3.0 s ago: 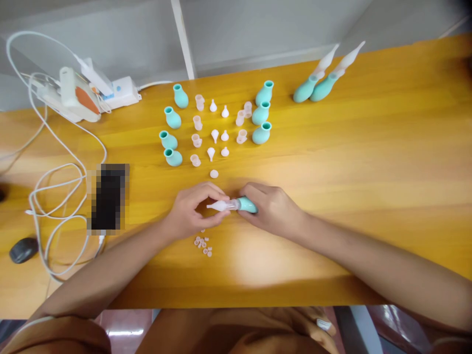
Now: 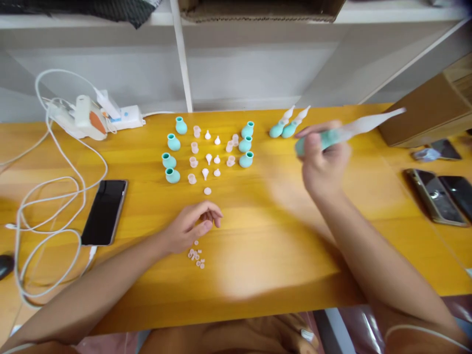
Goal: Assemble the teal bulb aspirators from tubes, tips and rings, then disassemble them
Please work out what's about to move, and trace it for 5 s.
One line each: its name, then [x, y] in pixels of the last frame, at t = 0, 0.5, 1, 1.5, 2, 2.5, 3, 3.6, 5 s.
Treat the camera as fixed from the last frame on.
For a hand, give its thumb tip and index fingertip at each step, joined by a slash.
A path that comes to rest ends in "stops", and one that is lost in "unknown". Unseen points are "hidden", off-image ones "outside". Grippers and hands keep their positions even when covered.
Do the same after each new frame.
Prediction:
teal bulb aspirator with white tip: hidden [314, 123] [306, 126] stops
white pointed tip: [207, 191] [207, 191] [207, 191] [207, 191] [207, 191] [214, 199] [214, 202] [217, 197] [211, 206]
small translucent ring: [196, 240] [196, 240] [196, 240] [196, 240] [196, 240] [196, 240] [197, 240] [207, 216] [206, 207]
left hand: [213, 222]/[222, 219] [218, 228]/[223, 226] [218, 229]/[222, 231] [181, 191]/[187, 198] [179, 193]/[177, 188] [203, 217]/[204, 222] [194, 238]/[200, 244] [206, 218]/[206, 216] [208, 210]/[205, 208]

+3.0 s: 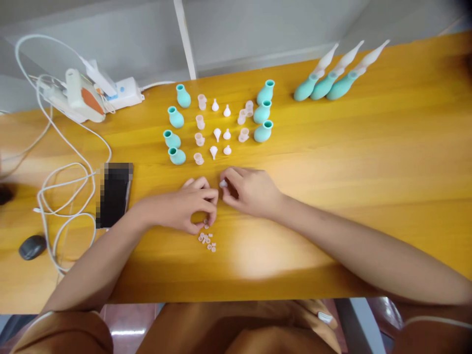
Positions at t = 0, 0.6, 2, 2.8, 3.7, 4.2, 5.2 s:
clear plastic tube: [198, 158] [198, 158] [198, 158] [198, 158] [198, 158] [198, 158] [219, 187]
small translucent ring: [206, 225] [214, 200] [212, 190] hidden hidden hidden hidden
left hand: [202, 223]/[208, 229] [213, 203]/[214, 200] [216, 194]/[212, 191] [214, 191]/[213, 188] [216, 192]/[213, 189] [182, 161]/[185, 161] [216, 191]/[216, 186]
right hand: [225, 188]/[224, 183] [228, 185]/[225, 181] [221, 195]/[217, 188] [221, 195]/[218, 189] [222, 195]/[218, 189] [223, 193]/[216, 191] [223, 182]/[218, 178]

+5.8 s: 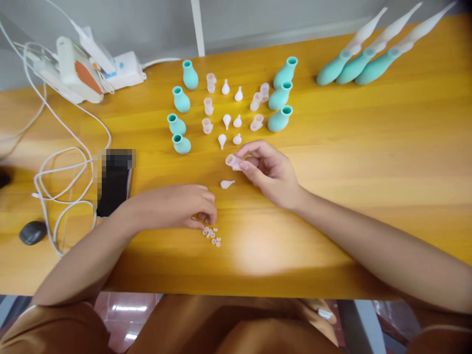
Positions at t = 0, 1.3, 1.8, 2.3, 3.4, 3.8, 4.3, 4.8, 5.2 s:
clear plastic tube: [234, 162] [229, 177] [229, 177] [230, 181] [229, 182] [229, 180] [229, 179] [231, 178] [223, 181]
small translucent ring: [206, 222] [223, 181] [222, 180] [223, 183] [223, 186] [223, 184] [223, 184] [223, 178] hidden
left hand: [207, 225]/[209, 229] [224, 186]/[216, 181] [222, 183]/[219, 181] [223, 186]/[220, 183] [224, 187]/[217, 184] [224, 186]/[217, 184] [223, 185]/[218, 184] [220, 185]/[220, 179] [223, 188]/[218, 179]
right hand: [239, 165]/[237, 160] [229, 187]/[228, 175] [229, 187]/[229, 174] [229, 190]/[227, 179] [230, 191]/[225, 179] [230, 191]/[226, 178] [229, 190]/[227, 177] [229, 187]/[230, 175] [233, 181]/[229, 174]

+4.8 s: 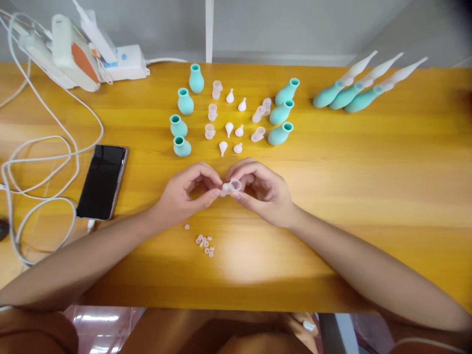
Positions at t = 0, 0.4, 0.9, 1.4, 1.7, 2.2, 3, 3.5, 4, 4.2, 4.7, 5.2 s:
white pointed tip: hidden [216, 189] [231, 184] [232, 181] [232, 182] [229, 187] [227, 190] stops
clear plastic tube: [234, 187] [225, 189] [207, 179] [216, 183] [217, 184] [213, 187] [213, 190] [213, 193] [216, 197] [215, 196] stops
left hand: [222, 193]/[222, 187] [224, 196]/[220, 187] [210, 184]/[211, 178] [218, 188]/[219, 181] [220, 190]/[220, 183] [223, 190]/[219, 187] [223, 196]/[221, 190] [223, 198]/[223, 192] [220, 200]/[224, 197] [220, 198]/[219, 195] [221, 195]/[223, 188] [223, 200]/[224, 195]
right hand: [231, 196]/[233, 184] [236, 191]/[232, 183] [229, 191]/[230, 185] [234, 188]/[233, 178] [234, 189]/[236, 183] [233, 194]/[229, 188] [235, 196]/[229, 191] [235, 198]/[228, 193] [234, 198]/[226, 195] [233, 197]/[227, 193] stops

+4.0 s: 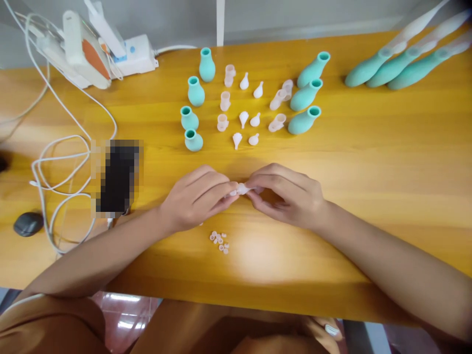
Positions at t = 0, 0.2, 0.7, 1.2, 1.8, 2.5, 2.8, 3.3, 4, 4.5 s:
white pointed tip: [243, 189] [243, 188] [244, 183] [245, 187] [242, 183] [243, 187] [242, 185] [241, 189] [242, 185] [251, 183]
clear plastic tube: [231, 193] [230, 192] [227, 184] [228, 188] [226, 183] [228, 188] [227, 185] [227, 189] [225, 184] [236, 182]
left hand: [235, 196]/[241, 192] [236, 193]/[235, 191] [236, 191]/[238, 183] [238, 196]/[240, 191] [235, 191]/[233, 183] [236, 195]/[238, 189] [235, 195]/[234, 185] [237, 198]/[233, 189] [237, 191]/[237, 184] [190, 142]/[168, 129]
right hand: [251, 194]/[243, 191] [250, 192]/[244, 188] [250, 188]/[247, 184] [251, 192]/[246, 188] [250, 189]/[246, 183] [250, 193]/[244, 189] [249, 191]/[245, 188] [248, 199]/[249, 198] [250, 186]/[253, 195] [259, 180]/[277, 198]

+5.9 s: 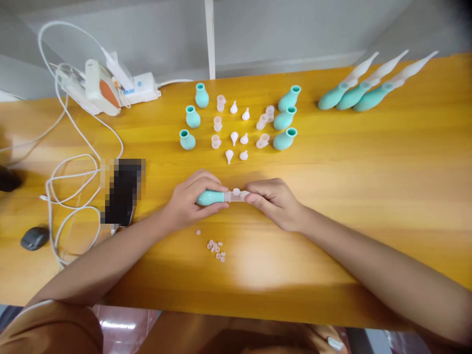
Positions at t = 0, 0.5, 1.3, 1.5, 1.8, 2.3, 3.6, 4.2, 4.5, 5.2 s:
white pointed tip: [245, 196] [248, 209] hidden hidden hidden [247, 209] outside [359, 59] [345, 65] [343, 61]
clear plastic tube: [234, 196] [238, 208] [237, 211] [235, 215] [237, 214] [238, 204] [422, 32] [336, 79] [329, 80] hidden
teal bulb: [210, 198] [219, 207] [220, 208] [220, 210] [220, 208] [218, 202] [372, 69] [317, 96] [313, 97] [310, 90]
left hand: [229, 207]/[228, 193] [232, 218]/[236, 206] [235, 229]/[231, 208] [235, 248]/[233, 206] [234, 259]/[233, 202] [236, 217]/[229, 197] [220, 196]/[230, 195] [227, 206]/[232, 212] stops
right hand: [243, 197]/[263, 208] [230, 223]/[241, 211] [235, 209]/[246, 213] [231, 214]/[243, 218] [228, 216]/[245, 218] [229, 212]/[242, 207] [428, 3]/[441, 32] [352, 50]/[430, 57] [329, 55]/[355, 55] [300, 110]/[298, 118]

